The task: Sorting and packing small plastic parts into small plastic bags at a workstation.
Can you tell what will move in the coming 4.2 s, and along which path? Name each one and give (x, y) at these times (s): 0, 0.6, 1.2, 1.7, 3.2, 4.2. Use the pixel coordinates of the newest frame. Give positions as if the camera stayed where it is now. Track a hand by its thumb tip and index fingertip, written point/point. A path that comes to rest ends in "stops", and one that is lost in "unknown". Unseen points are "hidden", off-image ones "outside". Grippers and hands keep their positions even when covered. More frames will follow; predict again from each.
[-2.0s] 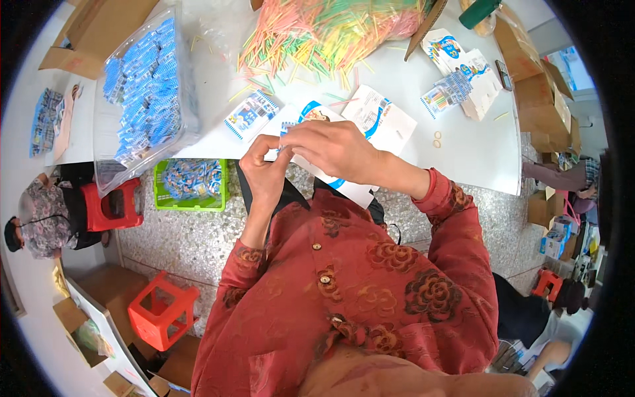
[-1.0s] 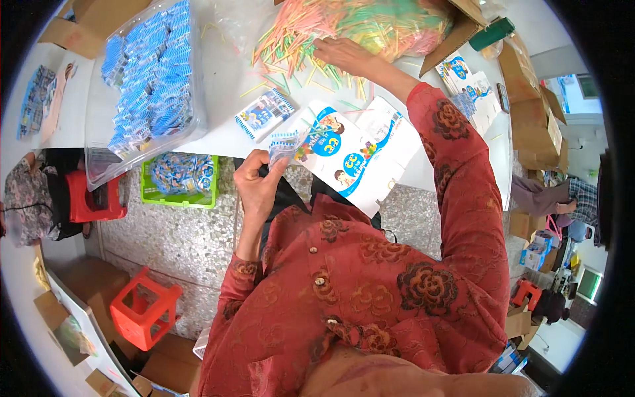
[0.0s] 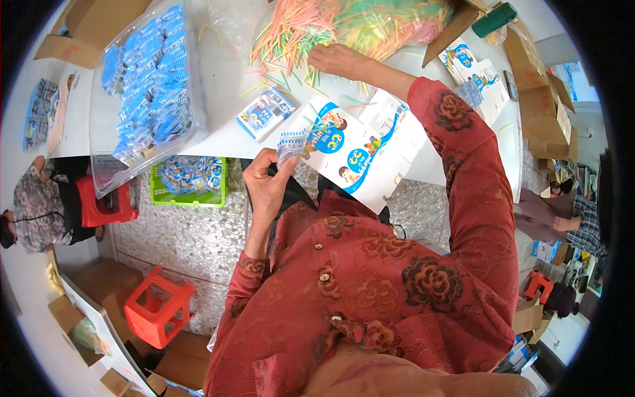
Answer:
small clear bag with blue striped edges: (292, 145) (305, 145) (322, 137) (328, 142) (338, 136) (447, 106)
bunch of colored plastic sticks: hidden (350, 63) (352, 69) (339, 107) (321, 132) (441, 107)
left hand: (292, 159)/(286, 163) (300, 157)/(293, 159) (310, 148)/(303, 150) (314, 145)/(308, 146) (305, 130)/(314, 130) (262, 118)/(247, 103)
right hand: (326, 63)/(317, 60) (339, 69)/(338, 65) (341, 79)/(342, 80) (329, 127)/(323, 121) (337, 113)/(332, 109) (453, 96)/(459, 87)

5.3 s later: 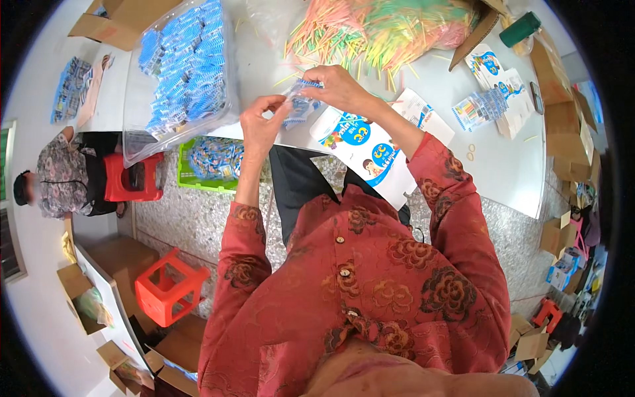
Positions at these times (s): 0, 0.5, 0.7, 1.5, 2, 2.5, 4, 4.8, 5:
small clear bag with blue striped edges: (301, 100) (314, 105) (321, 117) (340, 152) (318, 143) (297, 144) (310, 148) (339, 134) (342, 131)
bunch of colored plastic sticks: hidden hidden hidden hidden hidden hidden (350, 47) (380, 62) (375, 92)
left hand: (283, 105)/(278, 104) (307, 118)/(302, 120) (311, 122)/(303, 126) (331, 159)/(328, 154) (315, 155)/(312, 152) (298, 152)/(295, 149) (311, 156)/(309, 156) (330, 143)/(326, 140) (335, 142)/(330, 138)
right hand: (300, 94)/(309, 92) (322, 103)/(316, 83) (333, 114)/(327, 96) (343, 159)/(345, 151) (336, 121)/(329, 112) (351, 65)/(324, 60) (349, 53)/(347, 50) (370, 71)/(367, 63) (371, 95)/(362, 87)

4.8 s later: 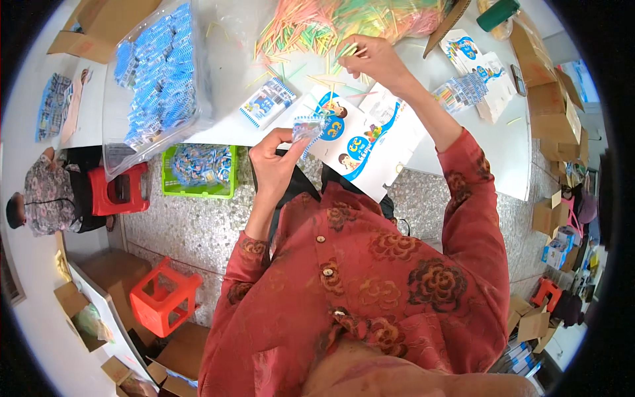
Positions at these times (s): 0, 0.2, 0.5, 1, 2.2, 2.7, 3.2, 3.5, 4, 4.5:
small clear bag with blue striped edges: (309, 130) (311, 127) (316, 128) (316, 128) (294, 124) (290, 126) (289, 127) (293, 125) (304, 125) (312, 125)
bunch of colored plastic sticks: (347, 54) (339, 84) (333, 101) (330, 106) (293, 127) (290, 129) (289, 130) (292, 128) (302, 128) (310, 128)
small bunch of yellow and green plastic sticks: hidden hidden hidden hidden hidden hidden hidden hidden (336, 54) (328, 90)
left hand: (301, 140)/(297, 138) (306, 138)/(301, 135) (311, 139)/(307, 136) (312, 138)/(307, 136) (291, 135)/(286, 137) (289, 138)/(284, 140) (291, 138)/(286, 138) (291, 138)/(286, 140) (298, 139)/(294, 136) (307, 136)/(302, 132)
right hand: (338, 64)/(334, 56) (334, 88)/(326, 80) (330, 107)/(323, 103) (327, 114)/(323, 109) (350, 91)/(348, 86) (318, 78)/(320, 72) (316, 84)/(312, 82) (316, 84)/(311, 78) (331, 65)/(329, 62) (320, 104)/(316, 99)

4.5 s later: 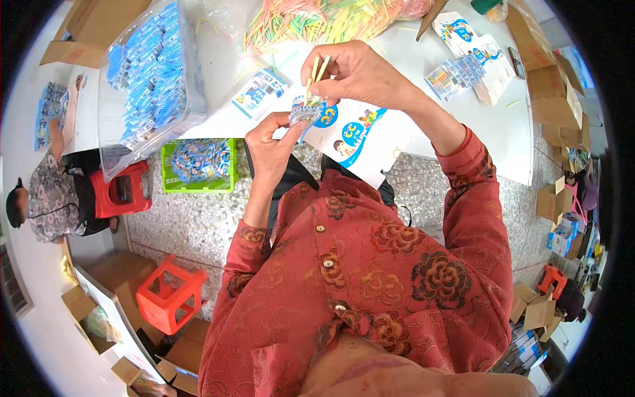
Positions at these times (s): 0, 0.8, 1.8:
small clear bag with blue striped edges: (306, 112) (307, 106) (316, 93)
bunch of colored plastic sticks: (304, 116) (309, 107) (319, 103)
small bunch of yellow and green plastic sticks: (317, 75) (311, 106) (321, 103)
left hand: (300, 124)/(296, 120) (303, 112)/(303, 105) (314, 114)/(310, 108)
right hand: (310, 90)/(305, 85) (297, 80)/(283, 73) (329, 88)/(326, 92)

